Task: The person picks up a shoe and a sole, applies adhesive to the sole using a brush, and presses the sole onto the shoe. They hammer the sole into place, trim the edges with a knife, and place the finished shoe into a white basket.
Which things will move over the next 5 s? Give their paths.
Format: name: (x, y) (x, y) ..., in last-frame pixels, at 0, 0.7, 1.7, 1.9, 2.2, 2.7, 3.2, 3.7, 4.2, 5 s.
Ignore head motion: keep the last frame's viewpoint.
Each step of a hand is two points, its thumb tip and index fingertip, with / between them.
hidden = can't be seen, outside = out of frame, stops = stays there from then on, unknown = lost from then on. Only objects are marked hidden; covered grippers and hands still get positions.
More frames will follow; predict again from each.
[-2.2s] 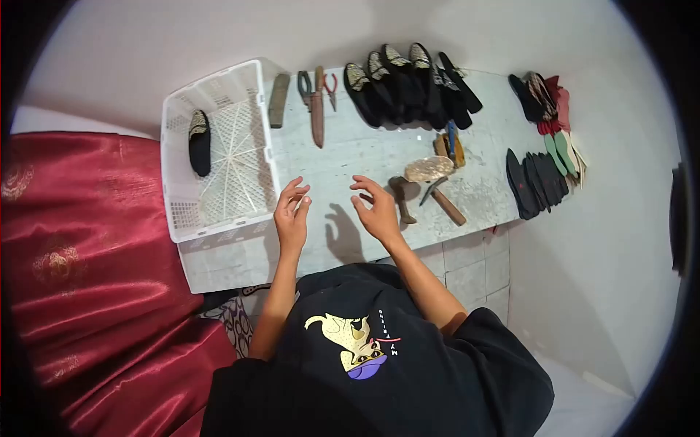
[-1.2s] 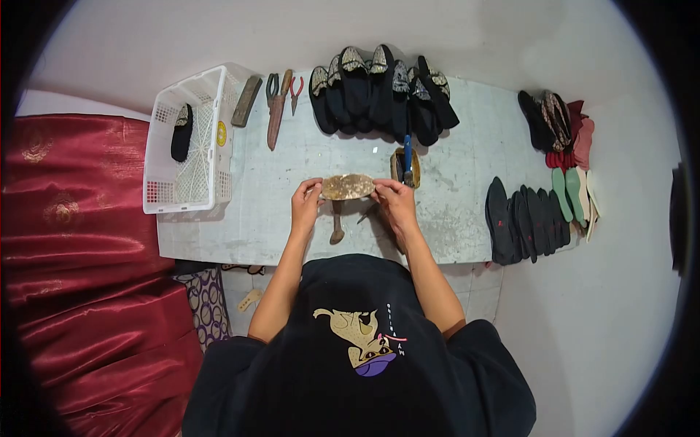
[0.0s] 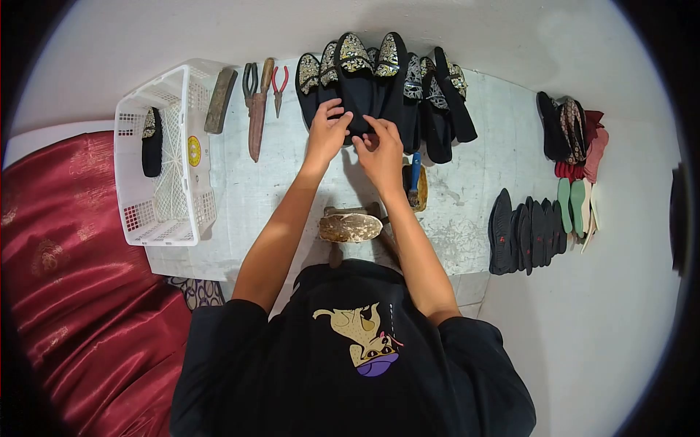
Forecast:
black loafer with gold patterned toe: (355, 81) (345, 115) (379, 208) (391, 207) (381, 221) (369, 221) (341, 220) (349, 221) (352, 227) (352, 227)
left hand: (350, 111)/(339, 100) (328, 144)/(336, 142) (346, 271)/(349, 221) (303, 221)/(341, 219) (301, 222)/(333, 211) (334, 219)/(340, 208) (289, 216)/(295, 209) (298, 216)/(305, 210) (366, 277)/(359, 271) (515, 241)/(517, 235)
right hand: (359, 137)/(366, 117) (355, 186)/(356, 173) (417, 216)/(393, 216) (432, 214)/(404, 209) (454, 229)/(404, 215) (424, 219)/(395, 208) (372, 225)/(366, 211) (379, 228)/(385, 212) (427, 273)/(429, 266) (519, 265)/(521, 263)

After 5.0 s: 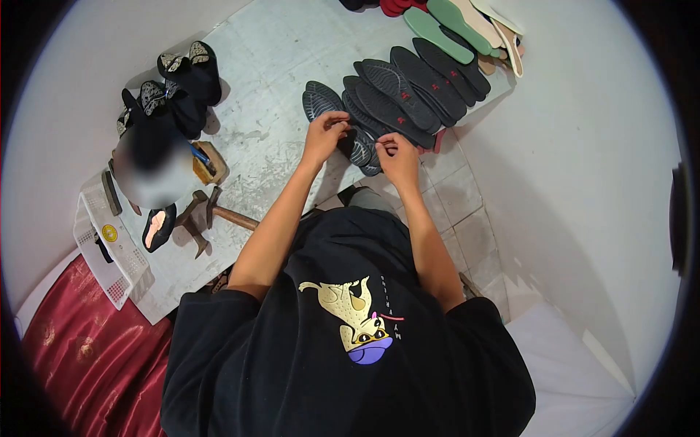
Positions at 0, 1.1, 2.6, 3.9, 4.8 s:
black rubber sole: (394, 94) (401, 93) (215, 242) (226, 217) (222, 211)
hammer with wooden handle: (227, 214) (227, 214) (227, 214) (270, 167) (283, 164)
left hand: (344, 123)/(347, 115) (373, 85)/(359, 64) (220, 231)/(224, 220) (225, 221)/(225, 218) (223, 224)/(204, 219)
right hand: (377, 145)/(381, 141) (414, 131)/(431, 115) (243, 256)/(240, 247) (279, 187)/(283, 174) (259, 197)/(245, 189)

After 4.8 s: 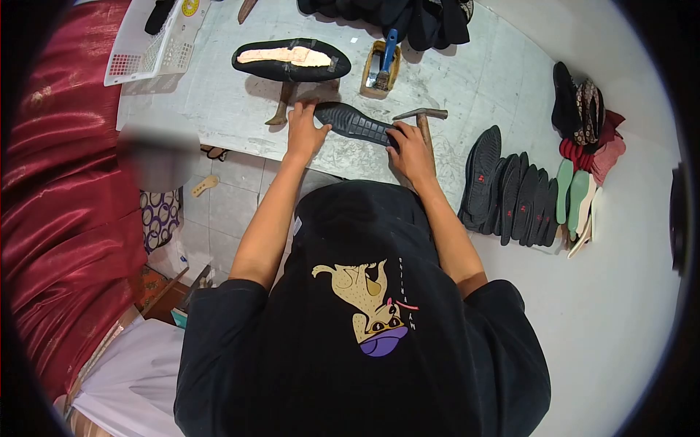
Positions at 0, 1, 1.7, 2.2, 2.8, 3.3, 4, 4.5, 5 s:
black rubber sole: (357, 123) (503, 182) (488, 178) (489, 179) (483, 173) (422, 134) (355, 137) (342, 121) (336, 125)
left hand: (328, 127)/(316, 101) (506, 142)/(507, 143) (487, 136)/(500, 131) (494, 131)/(496, 131) (496, 124)/(495, 127) (384, 98)/(384, 97) (322, 121)/(320, 105) (343, 153)/(324, 114) (310, 149)/(323, 119)
right hand: (392, 149)/(390, 131) (494, 219)/(499, 215) (479, 212)/(496, 211) (493, 217)/(495, 209) (485, 209)/(485, 201) (451, 156)/(456, 148) (389, 163)/(397, 158) (361, 149)/(360, 145) (359, 131)/(358, 106)

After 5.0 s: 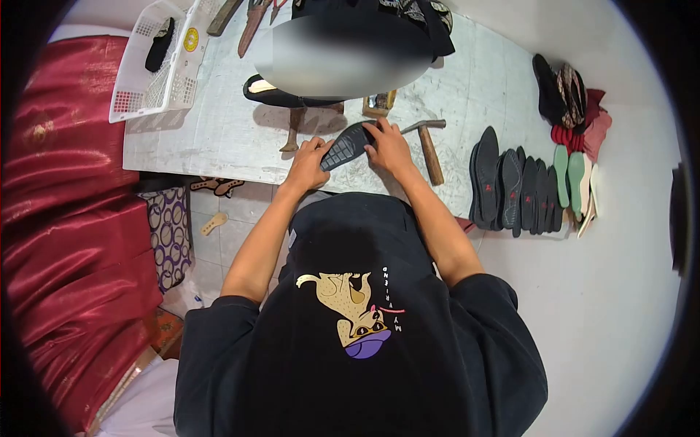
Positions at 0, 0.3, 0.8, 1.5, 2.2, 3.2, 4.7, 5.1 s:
black rubber sole: (346, 146) (365, 149) (376, 149) (367, 148) (364, 154) (354, 153) (362, 156) (359, 159)
blue-handled glue brush: hidden hidden (385, 67) (400, 84) (410, 97) (358, 144) (389, 149) (417, 149)
left hand: (324, 172)/(333, 142) (335, 156)/(354, 135) (366, 145)/(362, 111) (342, 143)/(338, 124) (330, 164)/(328, 141) (326, 164)/(323, 144) (335, 165)/(337, 142) (327, 172)/(326, 149)
right hand: (368, 149)/(363, 126) (386, 162)/(392, 145) (383, 68)/(392, 63) (391, 80)/(398, 80) (402, 91)/(408, 93) (346, 141)/(354, 143) (387, 148)/(392, 143) (403, 144)/(409, 146)

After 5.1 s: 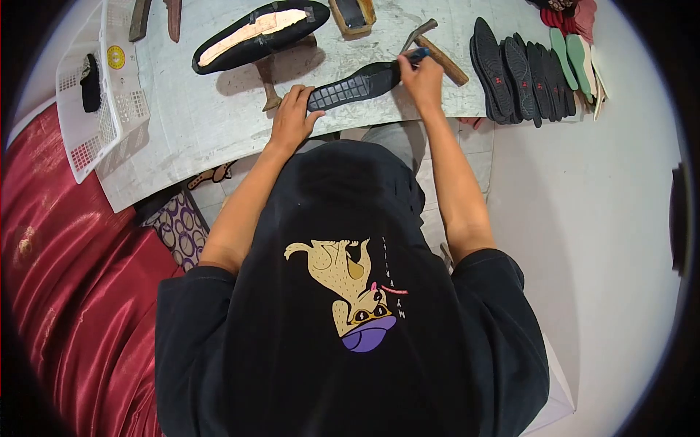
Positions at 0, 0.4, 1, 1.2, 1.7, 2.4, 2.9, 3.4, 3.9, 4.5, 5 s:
blue-handled glue brush: (413, 57) (385, 61) (422, 61) (421, 65) (384, 91) (381, 91) (378, 89) (397, 70) (393, 65) (390, 85) (417, 71)
right hand: (397, 56)/(404, 56) (375, 60)/(381, 61) (404, 64)/(409, 64) (409, 66)/(412, 64) (372, 90)/(375, 89) (368, 89)/(373, 89) (371, 86)/(372, 81) (391, 67)/(394, 65) (381, 61)/(385, 62) (377, 85)/(381, 86) (402, 67)/(410, 67)

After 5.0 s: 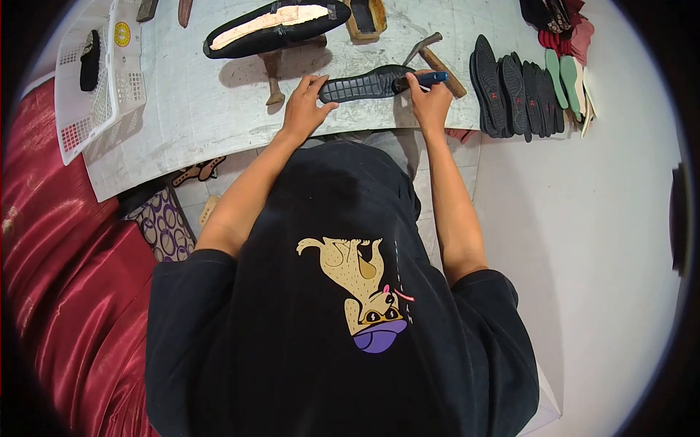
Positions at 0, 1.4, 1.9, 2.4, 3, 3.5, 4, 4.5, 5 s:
blue-handled glue brush: (422, 80) (345, 72) (333, 86) (341, 82) (341, 96) (334, 83) (340, 76) (384, 86) (369, 87)
left hand: (337, 106)/(328, 80) (326, 104)/(318, 93) (317, 102)/(314, 94) (321, 105)/(310, 95) (321, 104)/(319, 84) (319, 103)/(320, 86) (322, 103)/(320, 85) (321, 102)/(320, 85) (327, 104)/(323, 82)
right hand: (408, 74)/(416, 76) (336, 68)/(350, 70) (320, 82)/(335, 84) (326, 81)/(335, 79) (327, 96)/(336, 91) (324, 93)/(334, 88) (326, 87)/(340, 85) (365, 89)/(373, 90) (369, 96)/(373, 85)

